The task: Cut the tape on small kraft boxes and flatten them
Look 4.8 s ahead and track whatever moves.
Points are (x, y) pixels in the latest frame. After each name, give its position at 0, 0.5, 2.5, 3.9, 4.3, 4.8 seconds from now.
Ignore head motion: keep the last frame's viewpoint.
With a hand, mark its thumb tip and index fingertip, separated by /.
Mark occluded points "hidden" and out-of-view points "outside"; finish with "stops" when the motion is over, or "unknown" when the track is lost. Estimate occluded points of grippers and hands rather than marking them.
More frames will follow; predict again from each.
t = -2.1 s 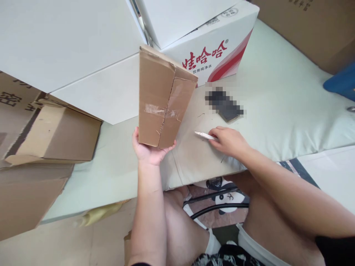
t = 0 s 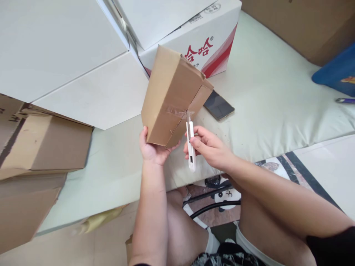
small kraft cardboard box: (174, 98) (164, 102) (185, 113) (172, 120) (185, 117) (338, 42)
white utility knife: (191, 144) (207, 138) (198, 139) stops
left hand: (146, 124)/(163, 121) (134, 128)/(151, 123) unknown
right hand: (187, 138)/(187, 140) (199, 134)/(199, 136) (208, 116)/(204, 117) (210, 133)/(204, 127) (218, 129)/(211, 124) (335, 96)/outside

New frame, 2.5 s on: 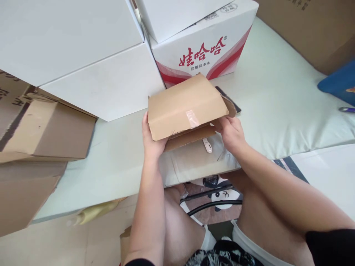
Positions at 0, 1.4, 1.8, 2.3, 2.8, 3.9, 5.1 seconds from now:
small kraft cardboard box: (190, 111) (177, 117) (190, 114) (346, 52) (269, 56) stops
small kraft cardboard box: (51, 132) (51, 132) (51, 132) (51, 132) (51, 132) (58, 138) (170, 157)
right hand: (216, 114)/(211, 114) (219, 129)/(212, 124) (228, 126)/(219, 121) (343, 101)/outside (253, 103)/(257, 98) outside/(16, 167) (176, 174)/(155, 165)

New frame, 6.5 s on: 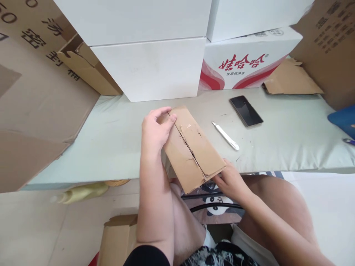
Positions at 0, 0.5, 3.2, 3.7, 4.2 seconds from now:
small kraft cardboard box: (191, 150) (203, 104) hidden hidden hidden
white utility knife: (226, 136) hidden (254, 119) stops
left hand: (176, 115)/(173, 110) (166, 113)/(167, 107) unknown
right hand: (208, 170)/(202, 166) (248, 143)/(242, 101) (263, 122)/(246, 138) stops

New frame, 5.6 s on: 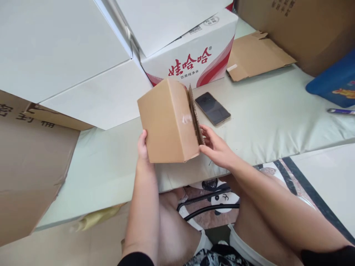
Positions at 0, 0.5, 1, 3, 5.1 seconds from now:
small kraft cardboard box: (169, 122) (178, 129) (169, 154) (179, 129) (178, 201)
left hand: (144, 128)/(157, 125) (114, 136)/(116, 123) (114, 153)/(125, 138) (159, 176)/(159, 142) (140, 156)/(147, 158)
right hand: (197, 145)/(193, 126) (232, 132)/(222, 124) (209, 151)/(199, 151) (211, 131)/(207, 135) (199, 152)/(187, 153)

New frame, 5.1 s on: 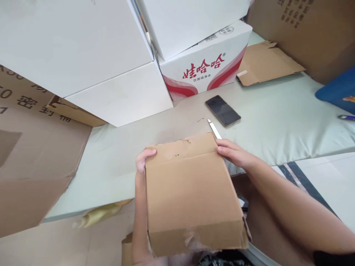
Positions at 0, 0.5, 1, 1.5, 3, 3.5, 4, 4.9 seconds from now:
small kraft cardboard box: (193, 194) (192, 188) (185, 171) (181, 164) (284, 99) (294, 51) (249, 80) (249, 80)
black smartphone: (223, 111) (223, 111) (223, 111) (223, 111) (223, 111) (223, 111) (223, 111) (215, 109)
right hand: (215, 147)/(201, 149) (216, 136)/(211, 131) (208, 146)/(206, 127) (212, 136)/(214, 130) (316, 144)/(334, 122) (299, 90)/(303, 74) unknown

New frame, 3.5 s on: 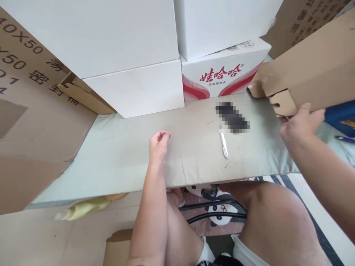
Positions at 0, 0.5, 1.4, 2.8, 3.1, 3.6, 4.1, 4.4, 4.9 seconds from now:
small kraft cardboard box: (311, 70) (264, 90) (264, 90) (264, 90) (264, 90) (264, 90) (264, 90) hidden hidden
small kraft cardboard box: (86, 96) (86, 96) (86, 96) (86, 96) (86, 96) (86, 96) (86, 96) (86, 96) (66, 122)
black smartphone: (233, 117) (233, 117) (225, 114) (212, 109) (212, 109) (211, 109) hidden hidden hidden
left hand: (169, 134)/(168, 137) (169, 133)/(171, 135) (173, 136)/(174, 138) (181, 133)/(182, 134) (183, 133)/(184, 134) (173, 138)/(174, 139) (136, 146)/(133, 149) (120, 150)/(115, 152) (84, 164)/(77, 168)

